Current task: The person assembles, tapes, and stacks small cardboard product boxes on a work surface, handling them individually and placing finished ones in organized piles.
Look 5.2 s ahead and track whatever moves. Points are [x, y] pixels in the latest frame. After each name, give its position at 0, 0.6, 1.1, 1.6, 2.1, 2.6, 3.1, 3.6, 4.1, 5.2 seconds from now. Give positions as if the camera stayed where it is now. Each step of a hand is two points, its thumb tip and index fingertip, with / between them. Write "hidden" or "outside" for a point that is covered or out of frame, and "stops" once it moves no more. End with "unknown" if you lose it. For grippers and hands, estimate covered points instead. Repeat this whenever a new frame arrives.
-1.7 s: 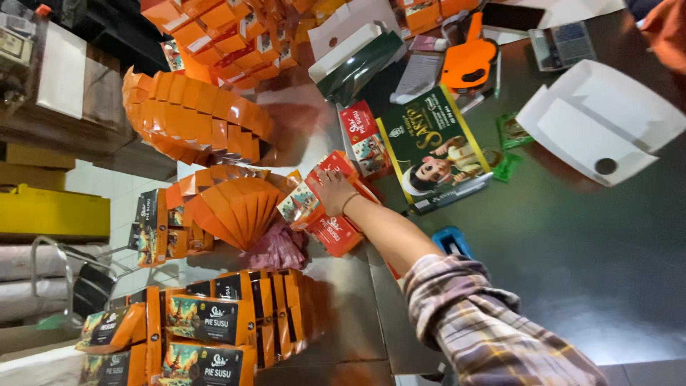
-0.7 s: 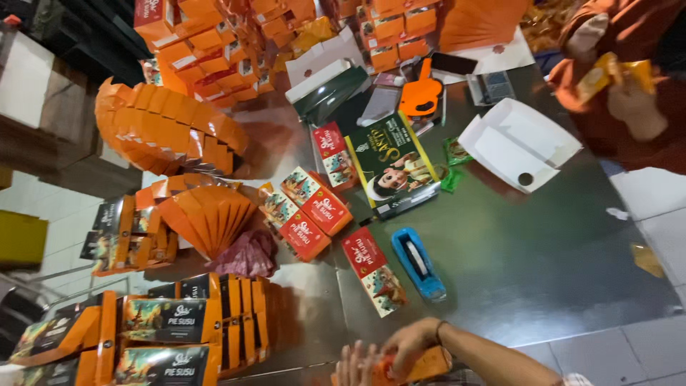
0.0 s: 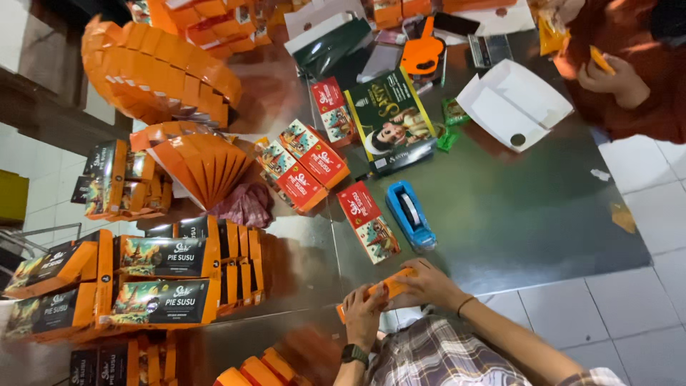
red and orange Pie Susu box: [377, 294] [367, 287] [371, 279] [372, 277] [372, 279] [374, 280] [372, 277] [375, 296] [371, 291] [372, 287]
left hand: [384, 306]/[385, 288] [367, 304]/[370, 285] [369, 294]/[374, 277] [375, 291]/[371, 274] [376, 293]/[372, 288] [376, 294]/[372, 290] [371, 295]/[368, 288] [388, 304]/[359, 271] [380, 303]/[369, 292] [384, 302]/[376, 289]
right hand: [402, 294]/[389, 282] [420, 230]/[429, 230] [424, 242]/[427, 246] [427, 260]/[427, 259] [381, 295]/[391, 291] [367, 288]/[382, 305] [380, 286]/[390, 300] [385, 304]/[383, 288] [414, 235]/[422, 237] [389, 293]/[400, 255]

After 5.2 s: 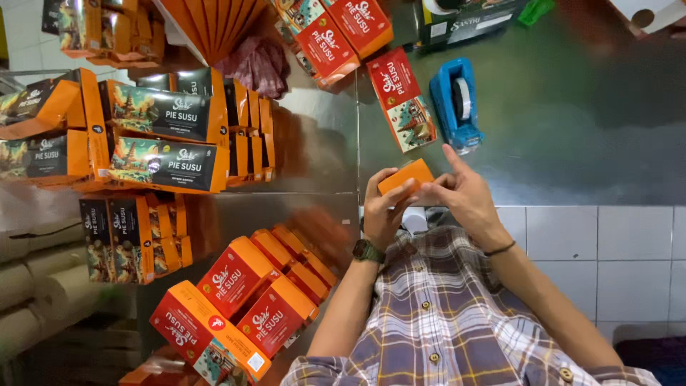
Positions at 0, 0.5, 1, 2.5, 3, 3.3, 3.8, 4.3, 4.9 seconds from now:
red and orange Pie Susu box: [405, 182] [402, 177] [406, 156] [395, 192] [406, 191] [402, 187] [356, 222] [240, 320] [238, 312]
left hand: [417, 200]/[412, 185] [412, 192]/[407, 177] [375, 203]/[358, 189] [391, 217]/[395, 197] [405, 220]/[402, 218] [399, 216]/[396, 214] [379, 327]/[371, 305] [231, 370]/[187, 380] [242, 361]/[195, 371]
right hand: [425, 191]/[445, 151] [423, 180]/[435, 151] [473, 155]/[474, 137] [468, 166]/[469, 165] [408, 205]/[435, 164] [407, 204]/[414, 163] [369, 192]/[362, 194] [292, 379]/[238, 339] [289, 367]/[246, 339]

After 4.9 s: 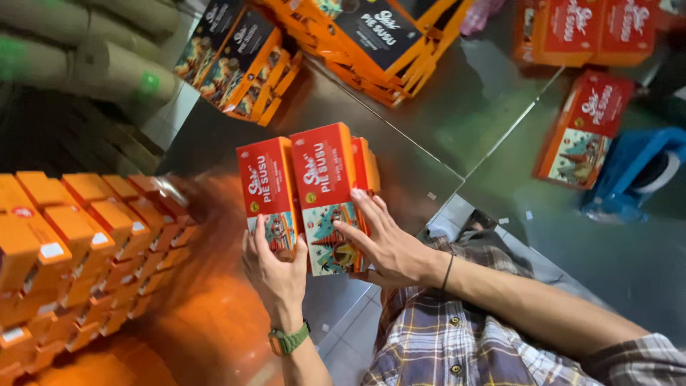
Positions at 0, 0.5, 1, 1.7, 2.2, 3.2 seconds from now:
red and orange Pie Susu box: [570, 16] [570, 16] [570, 16] outside [544, 169] [552, 194]
left hand: [304, 243]/[261, 221] [308, 242]/[273, 218] [307, 243]/[271, 221] [362, 243]/[347, 231] [504, 206]/[534, 162] [532, 209]/[555, 189]
right hand: [352, 281]/[336, 229] [366, 266]/[347, 228] [359, 274]/[347, 234] [601, 13]/[582, 58] [585, 188]/[564, 186] [640, 225]/[619, 225]

